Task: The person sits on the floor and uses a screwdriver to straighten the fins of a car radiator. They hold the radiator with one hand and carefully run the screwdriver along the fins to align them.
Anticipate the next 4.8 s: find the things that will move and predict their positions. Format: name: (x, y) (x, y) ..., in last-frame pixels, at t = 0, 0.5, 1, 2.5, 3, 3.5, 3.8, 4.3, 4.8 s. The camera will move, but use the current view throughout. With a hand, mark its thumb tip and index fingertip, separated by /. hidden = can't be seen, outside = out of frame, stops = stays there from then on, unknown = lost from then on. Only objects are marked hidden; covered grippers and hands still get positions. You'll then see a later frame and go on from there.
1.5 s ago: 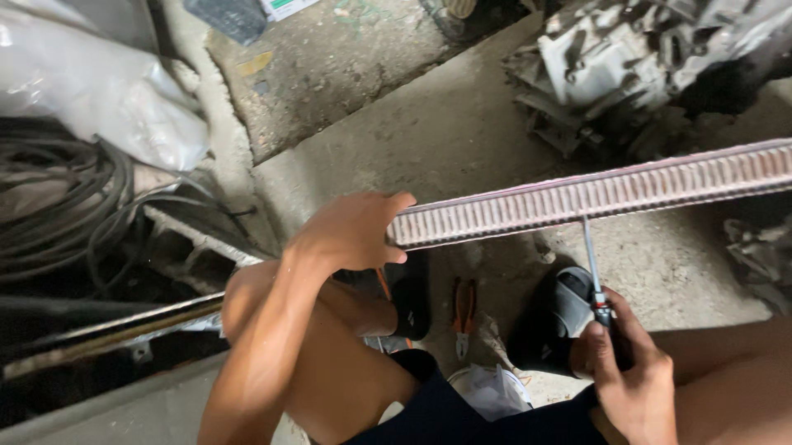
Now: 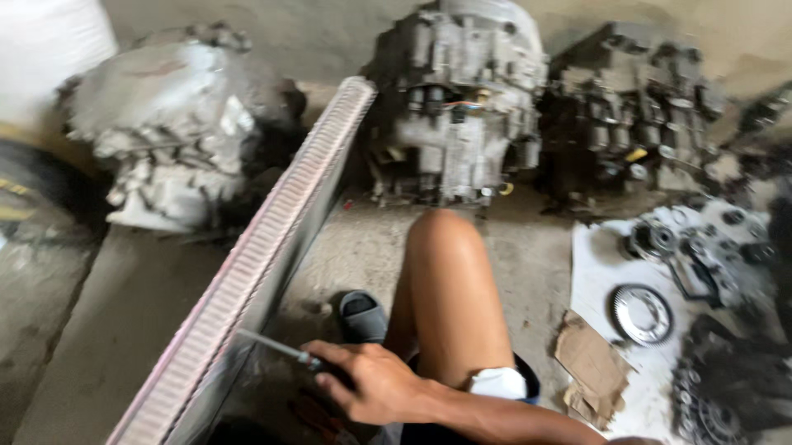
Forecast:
car radiator core: hidden hidden (253, 269) (206, 323) (199, 332) (193, 336) (194, 333) (197, 332) (210, 308)
black-handled screwdriver: (301, 357) (208, 327) (75, 282) (218, 159) (210, 162) (205, 166) (208, 167) (212, 172) (243, 189)

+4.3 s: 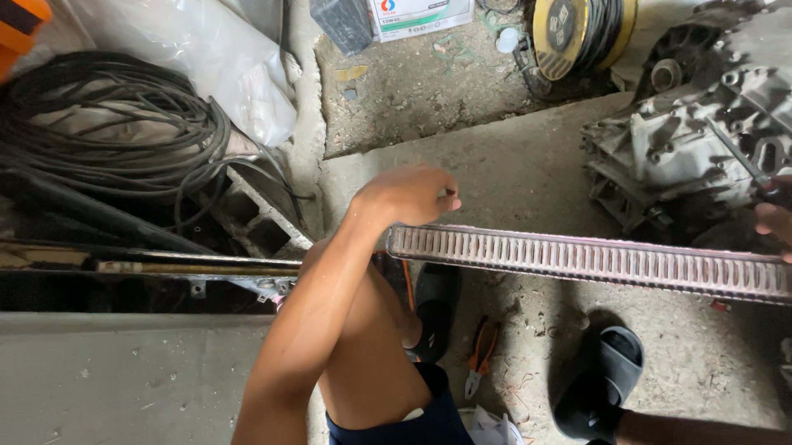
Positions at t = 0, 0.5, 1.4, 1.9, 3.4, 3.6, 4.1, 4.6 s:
car radiator core: (600, 261) (636, 265) (672, 271) (690, 272) (661, 267) (659, 273) stops
black-handled screwdriver: (756, 177) (759, 220) (475, 303) (464, 295) (459, 307) (460, 310) (459, 311) (456, 299)
left hand: (455, 206)/(450, 202) (457, 275)/(461, 227) (458, 264)/(466, 214) (455, 255)/(460, 220) (449, 255)/(451, 221) (448, 256)/(450, 220) (444, 259)/(452, 221) (442, 267)/(451, 231)
right hand: (725, 189)/(741, 181) (735, 238)/(727, 236) (476, 350)/(483, 297) (464, 348)/(482, 295) (461, 338)/(468, 290) (461, 344)/(465, 301) (457, 338)/(462, 289) (455, 340)/(468, 294)

